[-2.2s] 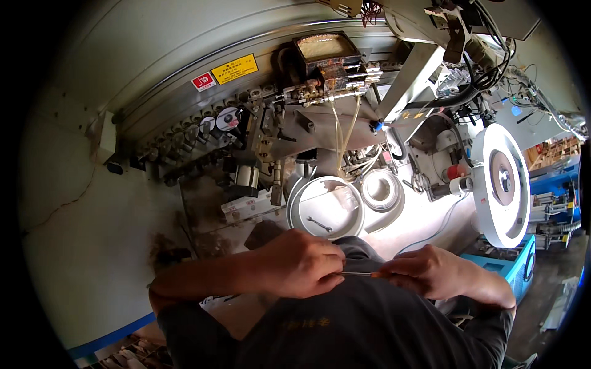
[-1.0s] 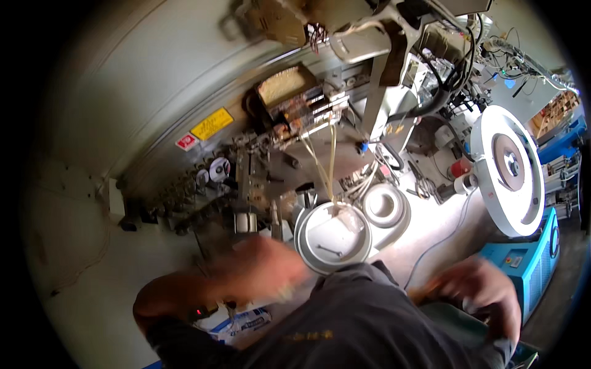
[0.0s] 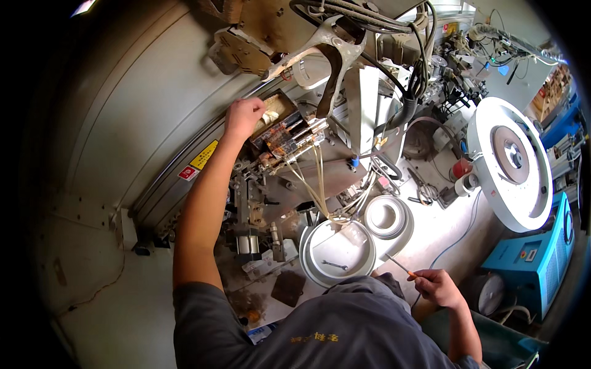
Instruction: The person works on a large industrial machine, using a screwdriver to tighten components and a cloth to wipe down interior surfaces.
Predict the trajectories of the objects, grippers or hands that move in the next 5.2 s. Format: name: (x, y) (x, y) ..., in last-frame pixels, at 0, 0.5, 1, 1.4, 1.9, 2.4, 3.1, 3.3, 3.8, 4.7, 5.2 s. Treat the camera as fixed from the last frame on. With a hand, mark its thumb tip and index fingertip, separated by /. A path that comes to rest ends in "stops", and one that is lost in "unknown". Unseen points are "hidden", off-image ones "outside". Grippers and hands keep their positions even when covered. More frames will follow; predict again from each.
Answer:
screwdriver with orange and black handle: (410, 274) (409, 274) (400, 288) (373, 298) (327, 241) (301, 196) (290, 179) (289, 180) hidden hidden hidden
left hand: (264, 104)/(263, 103) (262, 99)/(262, 95) (331, 219)/(312, 221) (351, 302)/(341, 298) (282, 299)/(272, 295) (281, 308)/(267, 302) (286, 306)/(274, 299) (285, 305)/(276, 298) unknown
right hand: (417, 277)/(410, 279) (415, 278)/(409, 279) (407, 293)/(405, 297) (387, 301)/(378, 293) (334, 244)/(332, 238) (306, 199)/(300, 190) (297, 183)/(290, 175) (294, 184)/(288, 175) (290, 180)/(284, 172) (287, 188)/(283, 178) (290, 187)/(287, 175)

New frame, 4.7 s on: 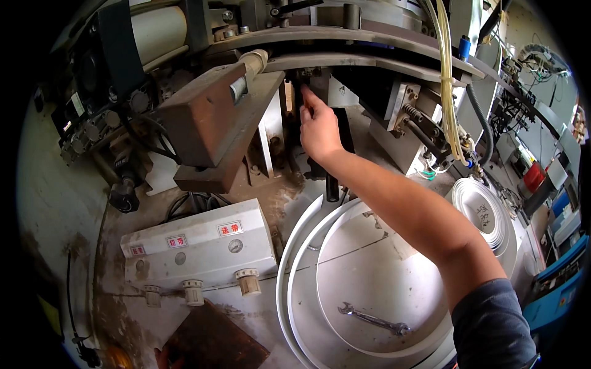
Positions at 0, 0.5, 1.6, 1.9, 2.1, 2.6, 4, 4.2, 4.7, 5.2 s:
right hand: (305, 105)/(306, 87) (310, 110)/(313, 89) (310, 91)/(309, 80) (308, 106)/(305, 91) (314, 83)/(307, 80) (306, 92)/(300, 88) (315, 114)/(317, 95) (322, 105)/(323, 88) (312, 104)/(312, 100) (323, 92)/(324, 92)

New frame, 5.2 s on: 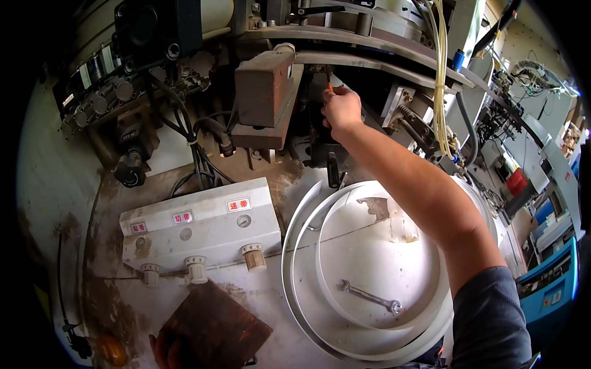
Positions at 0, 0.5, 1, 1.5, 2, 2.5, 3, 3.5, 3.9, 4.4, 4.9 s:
screwdriver with orange and black handle: (330, 86) (329, 87) (325, 83) (322, 93) (326, 101) (316, 80) (330, 81) (323, 82) (323, 83) (329, 82) (325, 94)
right hand: (326, 88)/(326, 88) (327, 77)/(327, 86) (323, 86)/(318, 89) (320, 96)/(315, 100) (324, 104)/(318, 105) (314, 78)/(306, 84) (323, 73)/(319, 90) (320, 73)/(315, 93) (323, 76)/(318, 98) (326, 79)/(324, 93) (325, 96)/(321, 108)

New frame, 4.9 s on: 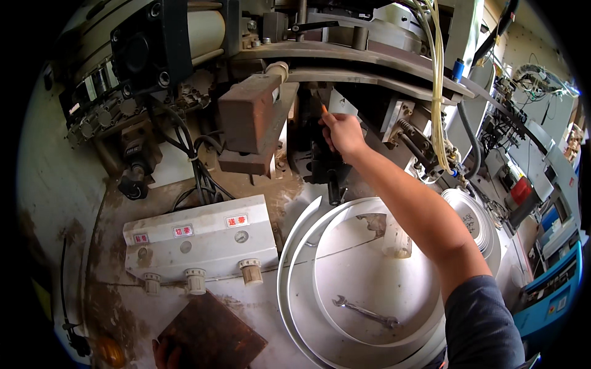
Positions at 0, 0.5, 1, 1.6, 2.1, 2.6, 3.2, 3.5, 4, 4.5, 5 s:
screwdriver with orange and black handle: (324, 109) (323, 106) (322, 107) (427, 323) hidden hidden hidden hidden hidden hidden hidden
stringy beige clump of glue residue: hidden hidden hidden (343, 349) hidden hidden hidden hidden hidden outside outside
left hand: outside/(177, 348) outside/(167, 346) outside/(166, 345) (170, 355)/(133, 333) unknown
right hand: (324, 111)/(321, 123) (324, 106)/(320, 119) (323, 107)/(319, 121) (454, 326)/(446, 307) unknown

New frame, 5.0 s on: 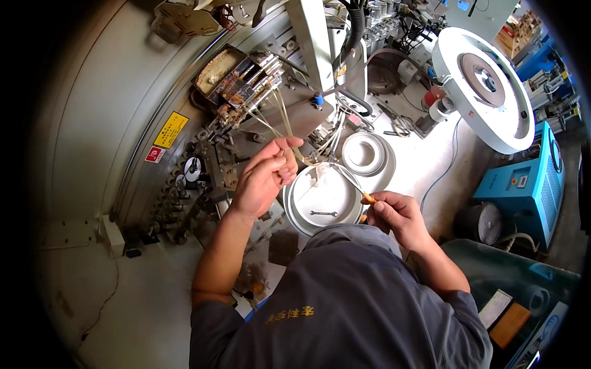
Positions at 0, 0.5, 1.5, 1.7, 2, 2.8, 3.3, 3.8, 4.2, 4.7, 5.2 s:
screwdriver with orange and black handle: (366, 196) (365, 201) (357, 215) (356, 248) (364, 262) (412, 169) hidden hidden hidden hidden hidden
silver open-end wrench: (324, 213) (324, 213) (324, 213) (324, 213) (324, 213) (324, 213) (326, 215) (296, 198) (226, 146) stops
left hand: (285, 152)/(301, 140) (285, 169)/(304, 163) (338, 206)/(333, 188) (327, 250)/(312, 244) (325, 266)/(312, 257) (283, 266)/(288, 273) (273, 296)/(279, 300) (210, 244)/(220, 250) (205, 149)/(206, 145) (214, 135)/(212, 134) (213, 135)/(212, 134)
right hand: (377, 200)/(365, 201) (377, 202)/(360, 208) (369, 220)/(366, 211) (377, 251)/(370, 238) (385, 266)/(377, 253) (409, 162)/(415, 166) (336, 214)/(339, 211) (304, 199)/(304, 206) (235, 147)/(231, 155) (233, 139)/(230, 148) (233, 141)/(232, 149)

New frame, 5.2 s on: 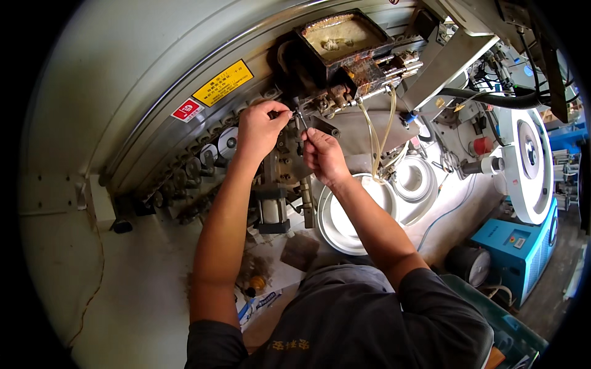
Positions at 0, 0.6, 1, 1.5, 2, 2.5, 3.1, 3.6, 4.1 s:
silver open-end wrench: (305, 125) (302, 121) (302, 122) (302, 121) (305, 122) (335, 194) (353, 223) (365, 219) (365, 219)
left hand: (288, 109)/(284, 106) (289, 113)/(285, 109) (292, 115)/(284, 109) (291, 111)/(286, 107) (282, 113)/(282, 108) (269, 257)/(270, 255) (272, 224)/(270, 230) (299, 18)/(304, 3) (339, 135)/(345, 116)
right hand: (311, 126)/(306, 137) (310, 127)/(306, 139) (309, 126)/(304, 137) (308, 127)/(303, 138) (307, 130)/(305, 143) (348, 182)/(349, 189) (357, 222)/(360, 214) (412, 259)/(413, 256) (416, 267)/(414, 268)

